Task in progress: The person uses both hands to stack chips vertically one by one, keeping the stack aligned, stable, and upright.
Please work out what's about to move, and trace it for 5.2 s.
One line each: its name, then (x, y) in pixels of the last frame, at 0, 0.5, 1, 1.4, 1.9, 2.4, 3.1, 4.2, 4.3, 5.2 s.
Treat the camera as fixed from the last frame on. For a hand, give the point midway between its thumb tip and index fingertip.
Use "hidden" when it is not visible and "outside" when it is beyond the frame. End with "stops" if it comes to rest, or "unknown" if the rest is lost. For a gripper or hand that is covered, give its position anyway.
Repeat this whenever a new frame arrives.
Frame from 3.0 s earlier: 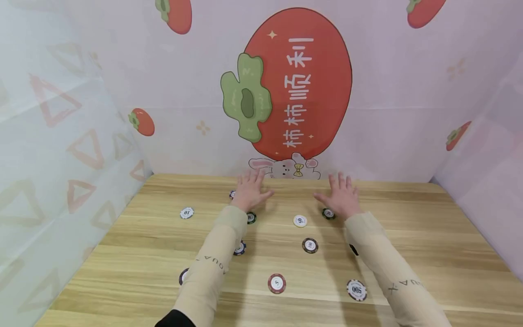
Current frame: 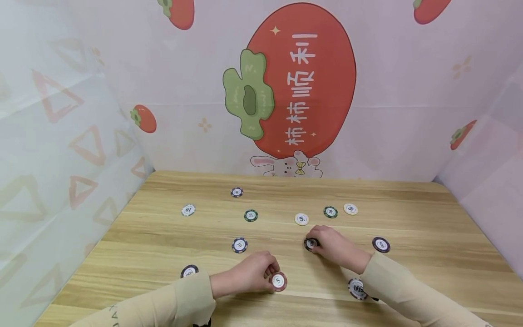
black 100 poker chip: (311, 243) (313, 244) (312, 247) (303, 260) (292, 268) (288, 276) (284, 282) stops
right hand: (306, 245) (307, 244) (305, 245) (297, 254) (289, 264) (286, 272) (283, 278) (284, 279) (285, 279) (319, 279)

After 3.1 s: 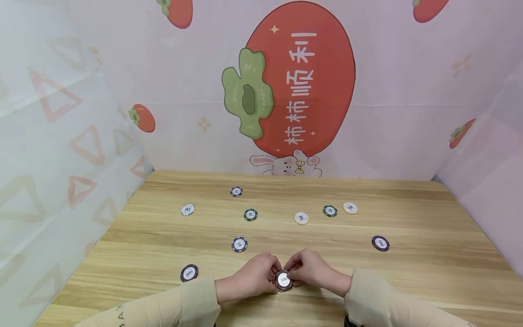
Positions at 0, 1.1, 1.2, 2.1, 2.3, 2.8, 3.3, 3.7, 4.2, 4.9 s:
right hand: (283, 277) (284, 278) (285, 278) (319, 278) (326, 280) (339, 281) (348, 289) (347, 290) (349, 289) (344, 291)

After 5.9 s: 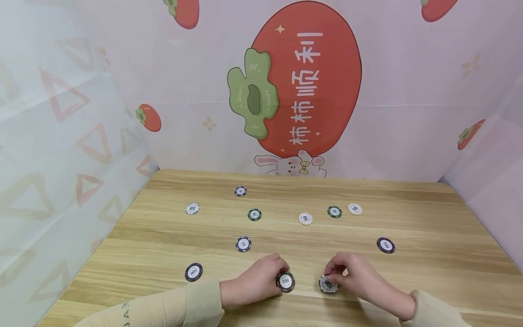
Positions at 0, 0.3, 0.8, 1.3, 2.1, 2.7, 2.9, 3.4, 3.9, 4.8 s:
gray-white 500 poker chip: (328, 284) (321, 284) (311, 283) (302, 283) (290, 281) (287, 281) stops
right hand: (322, 279) (316, 279) (309, 279) (302, 279) (292, 278) (289, 280) (288, 279) (287, 279) (299, 273) (339, 256)

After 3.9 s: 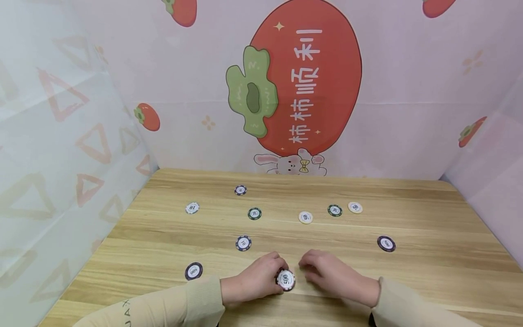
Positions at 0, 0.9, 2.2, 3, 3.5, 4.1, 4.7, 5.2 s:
purple 1000 poker chip: (387, 243) (387, 243) (385, 243) (386, 245) (384, 247) (368, 253) (349, 260) (338, 263)
right hand: (299, 272) (339, 254) (378, 247) (380, 244) (378, 245) (362, 249) (347, 257) (336, 259)

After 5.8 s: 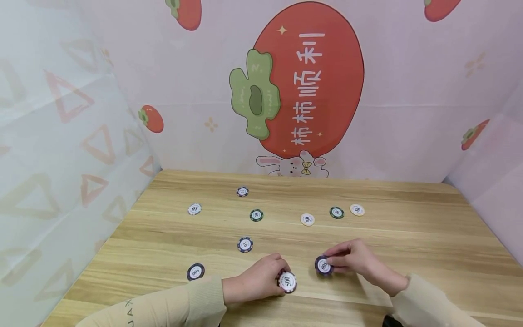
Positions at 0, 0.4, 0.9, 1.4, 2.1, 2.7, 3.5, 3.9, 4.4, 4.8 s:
purple 1000 poker chip: (324, 266) (313, 270) (304, 275) (300, 276) (291, 279) stops
right hand: (323, 262) (312, 266) (302, 270) (298, 273) (292, 276) (289, 277) (288, 276) (293, 257) (293, 232) (297, 222)

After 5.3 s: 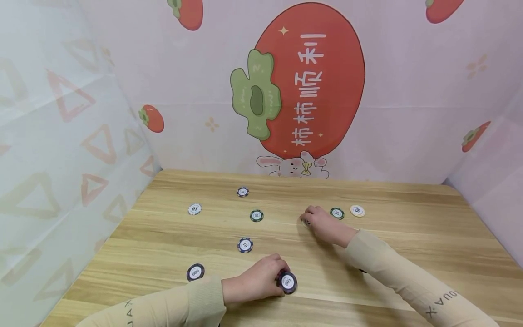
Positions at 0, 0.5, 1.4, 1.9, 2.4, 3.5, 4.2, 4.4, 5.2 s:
cream 50 poker chip: (306, 221) (308, 226) (305, 246) (306, 258) (302, 267) (292, 280) (287, 281) stops
right hand: (301, 222) (302, 224) (299, 244) (301, 251) (299, 261) (293, 277) (290, 279) (291, 278) (305, 244)

